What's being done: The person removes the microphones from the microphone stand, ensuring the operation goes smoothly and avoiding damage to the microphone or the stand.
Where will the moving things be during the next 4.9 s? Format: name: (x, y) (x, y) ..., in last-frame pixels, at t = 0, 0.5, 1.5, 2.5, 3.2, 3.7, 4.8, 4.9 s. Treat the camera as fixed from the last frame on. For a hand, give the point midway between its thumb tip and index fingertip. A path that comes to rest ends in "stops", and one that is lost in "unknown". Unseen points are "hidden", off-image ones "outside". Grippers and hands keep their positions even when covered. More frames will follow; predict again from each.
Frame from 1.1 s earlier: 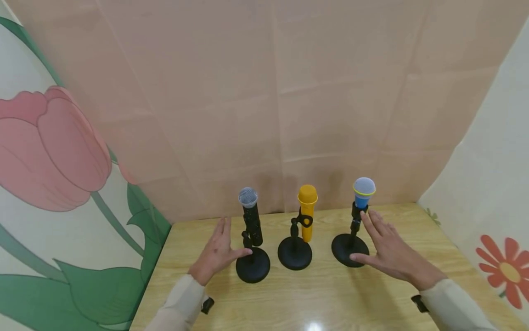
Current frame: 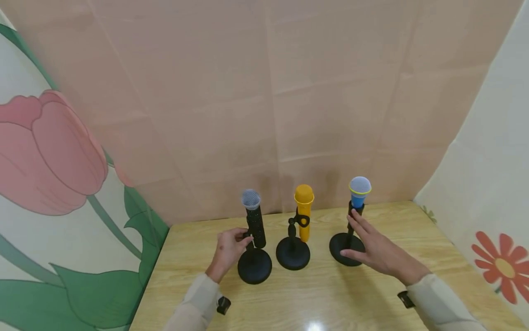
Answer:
black microphone with silver head: (255, 219) (270, 223) (293, 230) (301, 233) stops
black round-base microphone stand: (253, 257) (264, 259) (282, 264) (287, 266) stops
yellow microphone: (304, 210) (308, 208) (322, 204) (325, 200) stops
black round-base microphone stand: (293, 243) (296, 242) (311, 240) (316, 244) stops
left hand: (261, 235) (273, 236) (294, 240) (300, 244) stops
right hand: (354, 234) (343, 233) (322, 232) (313, 229) (312, 225) stops

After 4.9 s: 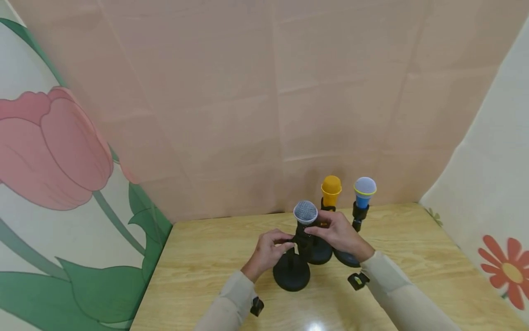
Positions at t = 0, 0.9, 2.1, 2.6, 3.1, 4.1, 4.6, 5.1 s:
black microphone with silver head: (303, 230) (304, 227) (305, 226) (305, 224) (305, 222) (305, 219) (306, 216) (307, 214)
right hand: (314, 224) (315, 221) (317, 219) (315, 217) (316, 216) (316, 211) (317, 208) (318, 205)

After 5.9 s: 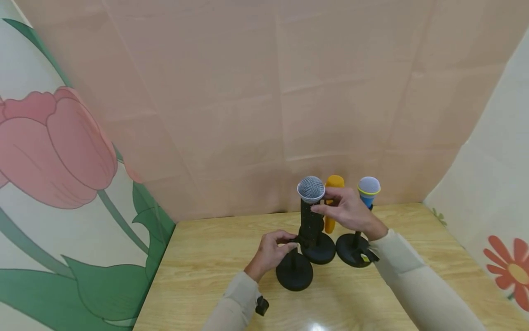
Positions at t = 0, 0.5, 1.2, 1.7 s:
black microphone with silver head: (309, 211) (311, 206) (313, 204) (316, 201)
right hand: (321, 202) (324, 195) (327, 192) (329, 187)

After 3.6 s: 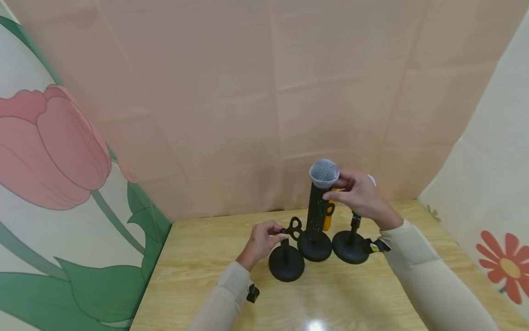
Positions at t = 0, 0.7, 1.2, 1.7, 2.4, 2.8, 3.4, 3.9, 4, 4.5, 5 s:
black microphone with silver head: (319, 200) (310, 210) (307, 216) (304, 224) (298, 232) (296, 238) (292, 248) (291, 256) (290, 258) (287, 262) (280, 266)
black round-base microphone stand: (286, 252) (282, 243) (281, 238) (275, 231) (270, 226) (268, 224) (266, 220) (264, 217) stops
left hand: (296, 235) (291, 225) (290, 219) (284, 212) (279, 208) (277, 205) (274, 201) (272, 198) (271, 197) stops
right hand: (331, 185) (321, 197) (318, 202) (314, 211) (307, 218) (303, 222) (300, 230) (299, 234) (298, 235) (294, 239) (286, 241)

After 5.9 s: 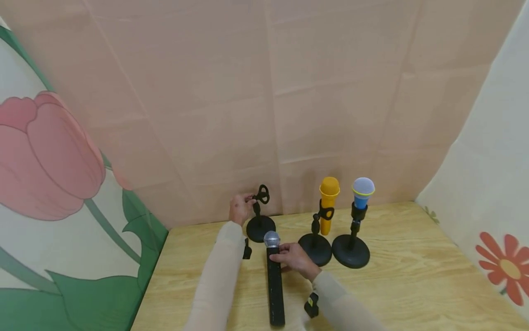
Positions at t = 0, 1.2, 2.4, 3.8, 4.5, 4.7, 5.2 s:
black microphone with silver head: (274, 279) (270, 282) (276, 290) stops
left hand: (264, 197) (264, 197) (271, 211) (317, 215) (329, 214) stops
right hand: (281, 256) (506, 248) (287, 250) (337, 224) (346, 209) (345, 207) (343, 204)

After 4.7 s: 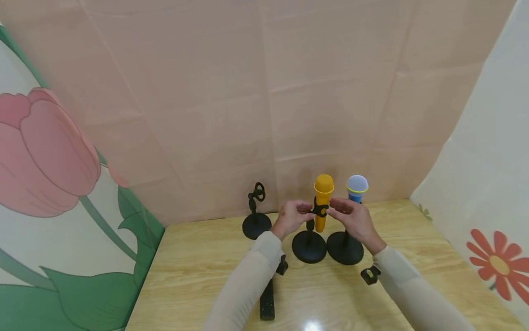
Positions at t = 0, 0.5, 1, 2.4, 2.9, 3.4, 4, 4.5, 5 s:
yellow microphone: (322, 200) (322, 200) (317, 205) (304, 208) (304, 209) (304, 208) (305, 206) stops
black round-base microphone stand: (310, 235) (310, 235) (304, 238) (292, 239) stops
left hand: (325, 212) (325, 213) (318, 215) (304, 217) stops
right hand: (339, 205) (337, 201) (329, 205) (313, 204) (313, 204) (313, 204) (314, 201) stops

